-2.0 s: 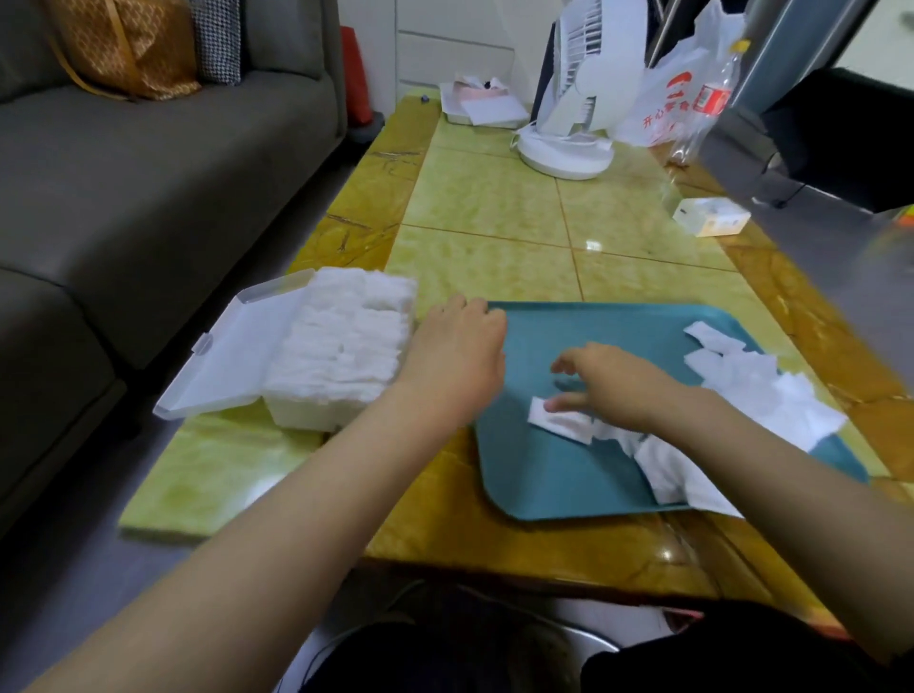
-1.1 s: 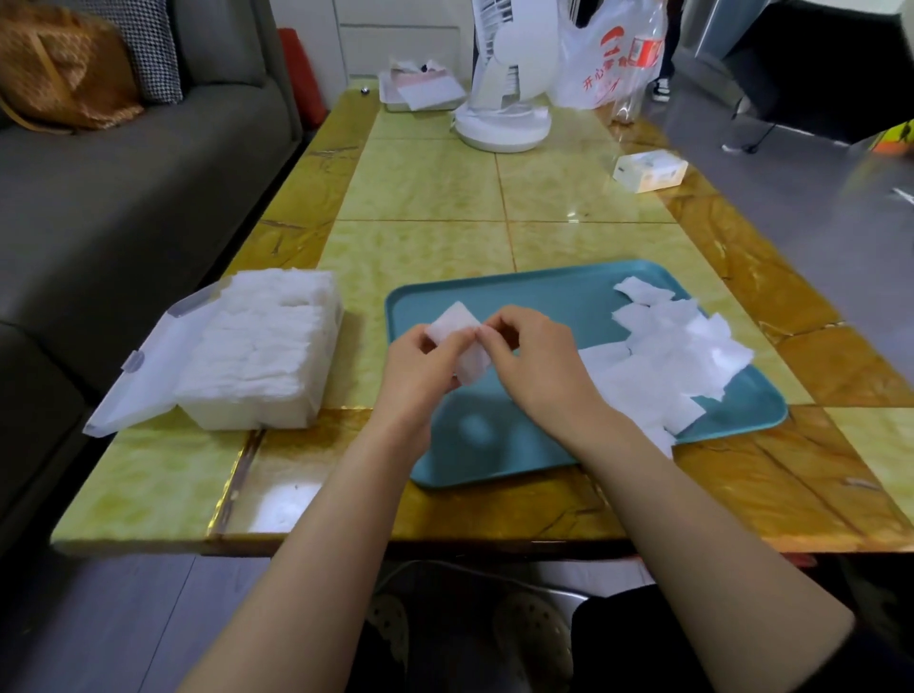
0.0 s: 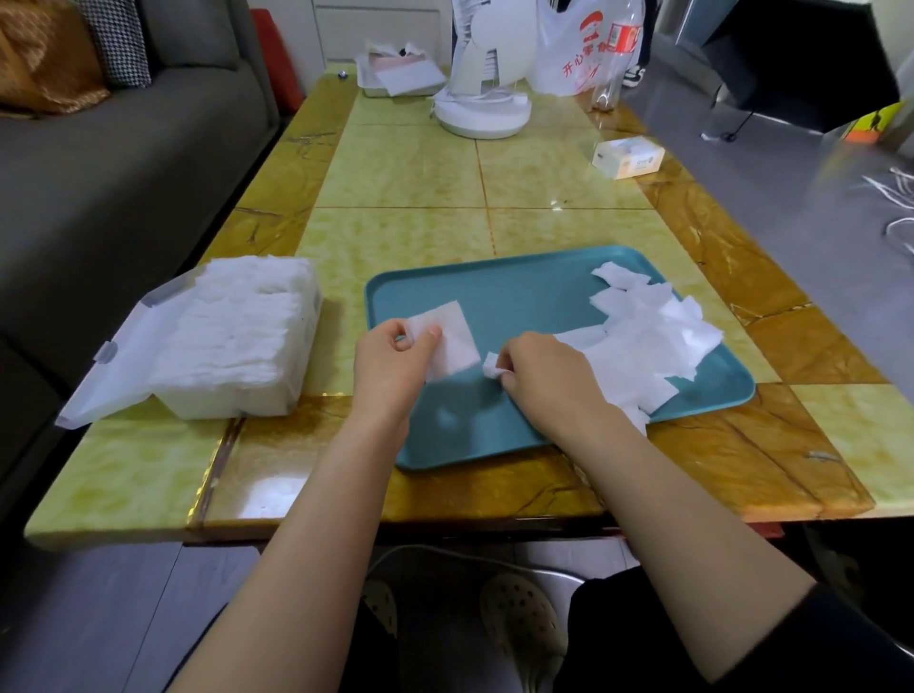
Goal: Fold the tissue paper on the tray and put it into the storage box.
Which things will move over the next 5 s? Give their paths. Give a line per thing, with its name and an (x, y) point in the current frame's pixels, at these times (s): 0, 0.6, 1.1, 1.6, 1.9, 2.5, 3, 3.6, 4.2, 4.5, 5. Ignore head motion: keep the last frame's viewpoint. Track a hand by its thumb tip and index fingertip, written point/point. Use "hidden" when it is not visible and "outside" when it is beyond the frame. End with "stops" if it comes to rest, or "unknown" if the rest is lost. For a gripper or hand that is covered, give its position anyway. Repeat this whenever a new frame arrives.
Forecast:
white tissue squares: (444, 340) (411, 335) (443, 334) (453, 334) (471, 339) (472, 349) (498, 356) (450, 346) (449, 348) (448, 343) (443, 332)
white tissue square: (494, 366) (479, 339) (468, 355) (469, 326) hidden hidden hidden hidden hidden hidden hidden
white tissue square: hidden hidden hidden hidden hidden hidden hidden hidden (519, 325) (509, 309) (497, 298)
left hand: (438, 323)/(431, 334) (392, 319)/(397, 339) (455, 335)/(460, 334) (440, 323)/(454, 343) (446, 341)/(468, 349) (472, 339)/(484, 340) (487, 340)/(485, 355) (433, 334)/(428, 353) (432, 333)/(425, 354) (429, 329)/(423, 351) (422, 317)/(420, 333)
right hand: (508, 363)/(508, 364) (485, 323)/(477, 331) (461, 325)/(465, 331) (478, 307)/(473, 314) (476, 318)/(477, 320) (476, 340)/(484, 316) (572, 378)/(627, 339) (513, 332)/(533, 279) (518, 340)/(528, 310) (511, 304)/(520, 306) (520, 285)/(508, 289)

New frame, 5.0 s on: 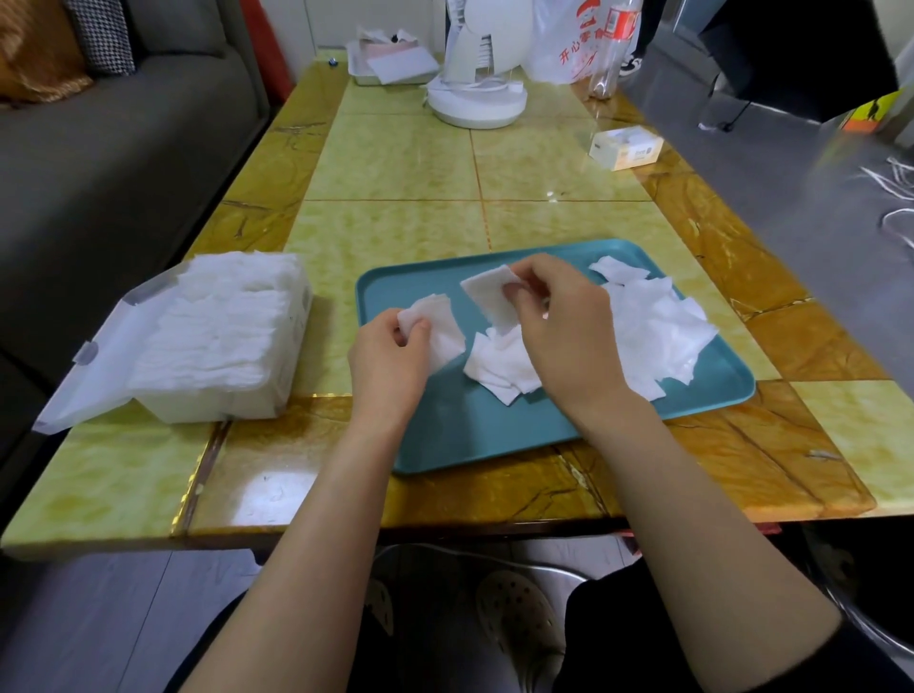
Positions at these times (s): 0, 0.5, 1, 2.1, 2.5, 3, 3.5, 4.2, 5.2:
white tissue squares: (436, 330) (459, 333) (443, 321) (440, 312) (474, 330) (469, 321) (437, 314) (423, 305) (464, 330)
white tissue square: (491, 296) (466, 324) hidden hidden hidden hidden hidden hidden hidden
white tissue square: hidden hidden (505, 342) (475, 336) (487, 337) hidden hidden hidden hidden
white tissue square: hidden hidden hidden hidden hidden hidden (491, 336) (473, 327) (475, 339)
left hand: (414, 315)/(412, 332) (451, 316)/(457, 344) (429, 322)/(424, 336) (438, 325)/(441, 339) (464, 333)/(476, 344) (472, 312)/(460, 334) (424, 311)/(415, 342) (423, 310)/(432, 318) (452, 328)/(471, 340)
right hand: (515, 282)/(503, 287) (464, 316)/(475, 314) (511, 333)/(512, 311) (481, 310)/(477, 305) (485, 307)/(487, 301) (493, 294)/(492, 279) (496, 335)/(501, 335) (481, 303)/(477, 315) (469, 319)/(475, 314)

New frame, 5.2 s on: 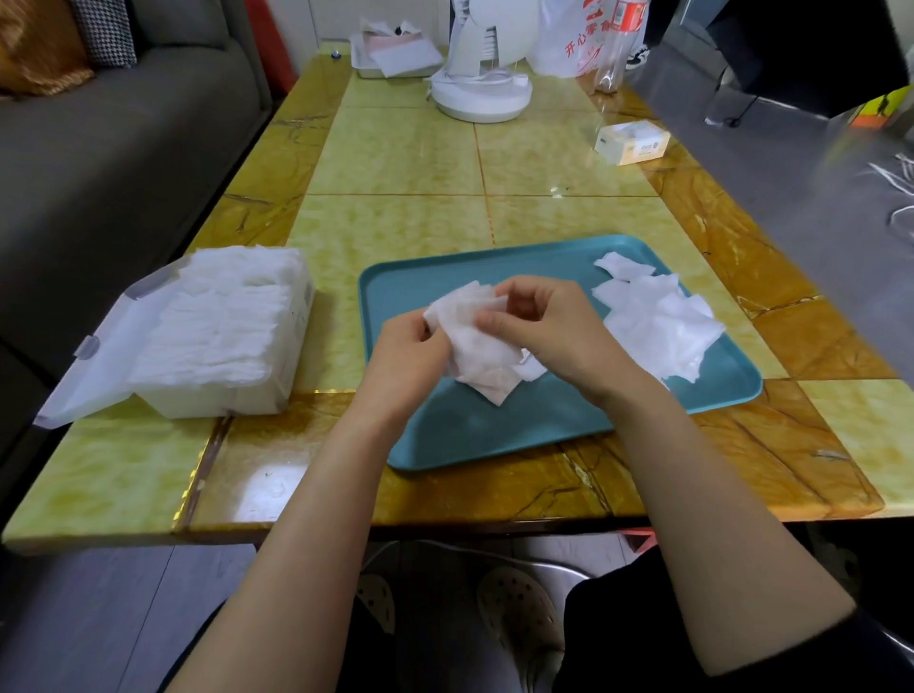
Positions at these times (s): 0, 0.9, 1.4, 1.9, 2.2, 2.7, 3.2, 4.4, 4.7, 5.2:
white tissue squares: (467, 326) (427, 309) (421, 310) (408, 304) (455, 323) (457, 342) (417, 355) (222, 222) (218, 250) (207, 256)
white tissue square: hidden (471, 349) (468, 343) (466, 298) (468, 329) hidden hidden hidden hidden hidden
left hand: (455, 324)/(474, 337) (417, 301)/(405, 327) (410, 303)/(397, 331) (408, 302)/(399, 328) (451, 309)/(442, 342) (445, 287)/(469, 330) (433, 358)/(433, 338) (230, 255)/(230, 266) (235, 263)/(246, 273) (224, 268)/(238, 272)
right hand: (472, 316)/(478, 310) (446, 385)/(467, 338) (468, 351)/(466, 335) (477, 288)/(482, 303) (465, 312)/(473, 314) (455, 322)/(462, 292) (403, 336)/(404, 327) (241, 248)/(240, 240) (247, 260)/(246, 251) (236, 276)/(234, 277)

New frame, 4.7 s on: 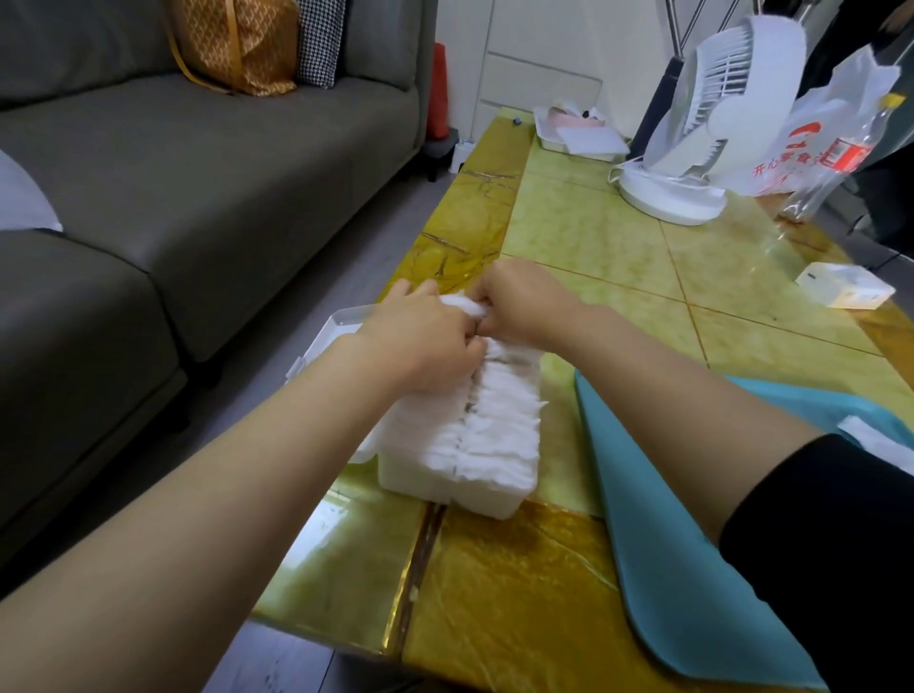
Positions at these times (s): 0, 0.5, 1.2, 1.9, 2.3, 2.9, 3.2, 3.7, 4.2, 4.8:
clear plastic storage box: (457, 419) (459, 419) (479, 420) (453, 389) (473, 410) stops
white tissue squares: hidden hidden hidden hidden (728, 491) (767, 499) (813, 487) (800, 453) (813, 438) (789, 448)
white tissue square: hidden hidden hidden hidden hidden (725, 554) (724, 488) (738, 482) (745, 493) (736, 552)
left hand: (484, 328)/(473, 333) (480, 333)/(473, 334) (457, 331)/(451, 319) (567, 369)/(557, 351) (704, 518)/(672, 485) (713, 496)/(707, 496) (709, 459)/(711, 465) (733, 446)/(740, 461) (744, 441)/(754, 453) (766, 449)/(843, 473)
right hand: (479, 320)/(497, 317) (471, 337)/(478, 342) (452, 322)/(432, 318) (630, 353)/(605, 345) (710, 513)/(718, 446) (770, 472)/(767, 480) (825, 448)/(818, 441) (789, 443)/(804, 442) (811, 433)/(803, 435) (785, 439)/(788, 448)

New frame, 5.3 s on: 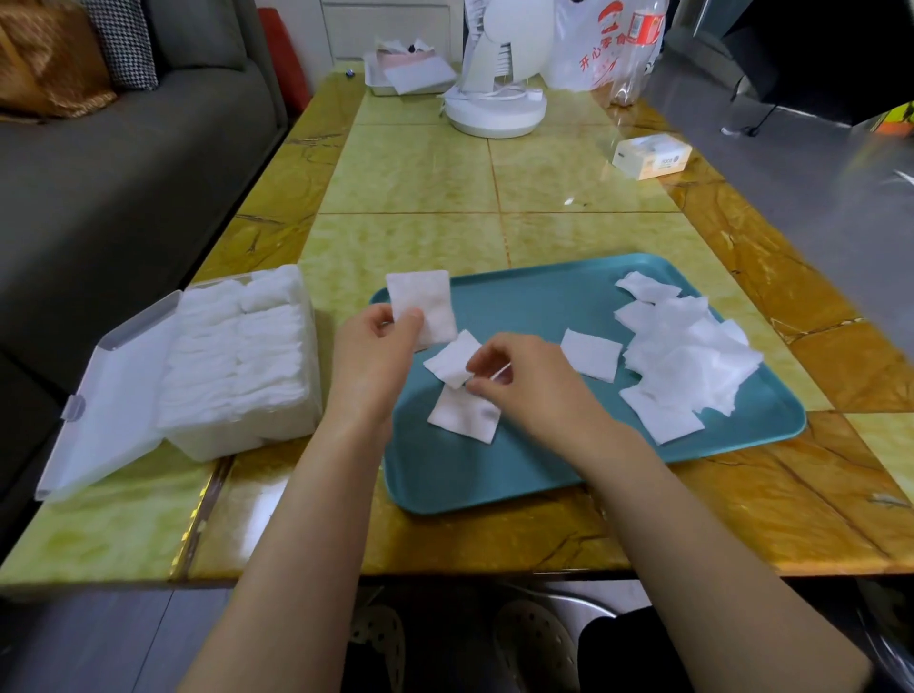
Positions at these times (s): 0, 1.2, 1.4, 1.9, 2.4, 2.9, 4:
white tissue squares: (421, 304) (455, 312) (442, 322) (443, 334) (470, 325) (445, 323) (460, 318)
white tissue square: (466, 412) (473, 322) (469, 321) (488, 309) (475, 325) hidden hidden
white tissue square: (454, 359) (454, 359) (454, 359) (454, 359) (454, 359) (454, 359) (455, 317)
left hand: (414, 311)/(428, 317) (470, 323)/(479, 321) (458, 326)/(459, 339) (433, 333)/(452, 340) (461, 322)/(493, 333) (444, 313)/(442, 340) (456, 312)/(482, 320)
right hand: (466, 377)/(468, 365) (468, 347)/(481, 337) (455, 352)/(464, 340) (497, 301)/(494, 305) (475, 317)/(486, 323) (506, 334)/(496, 322) (468, 317)/(472, 327)

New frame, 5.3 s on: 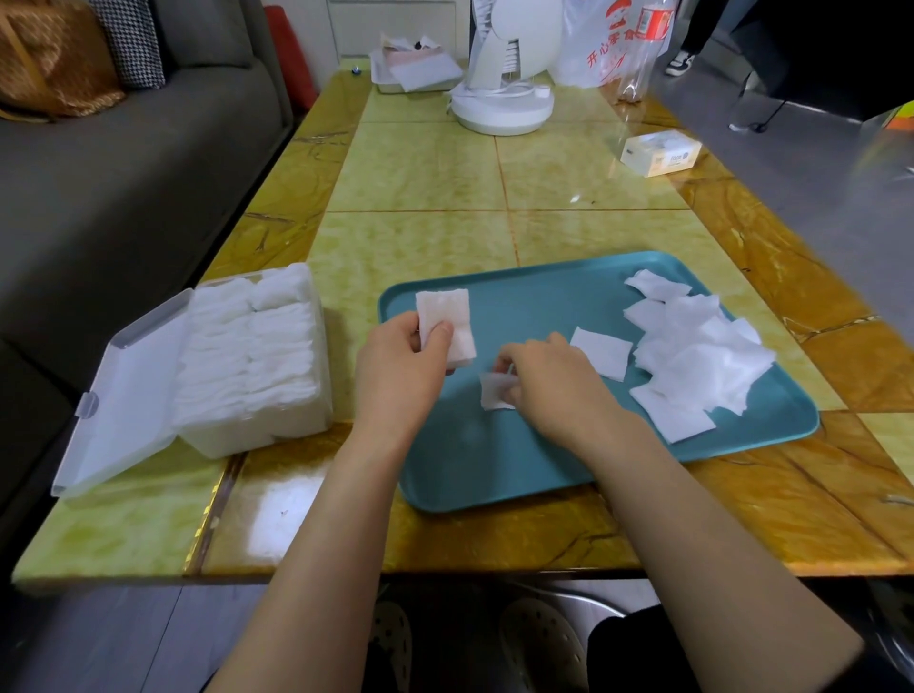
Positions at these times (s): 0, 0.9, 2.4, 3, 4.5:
white tissue squares: (446, 323) (484, 328) (462, 323) (491, 341) (417, 295)
white tissue square: (498, 390) (487, 338) hidden hidden hidden
white tissue square: (601, 353) (601, 353) (545, 353) (501, 357) hidden
left hand: (440, 320)/(451, 330) (468, 324)/(475, 353) (442, 318)/(451, 340) (474, 337)/(479, 356) (321, 298)/(333, 287)
right hand: (512, 372)/(496, 362) (473, 324)/(491, 333) (529, 351)/(537, 330) (480, 351)/(488, 331) (418, 286)/(428, 280)

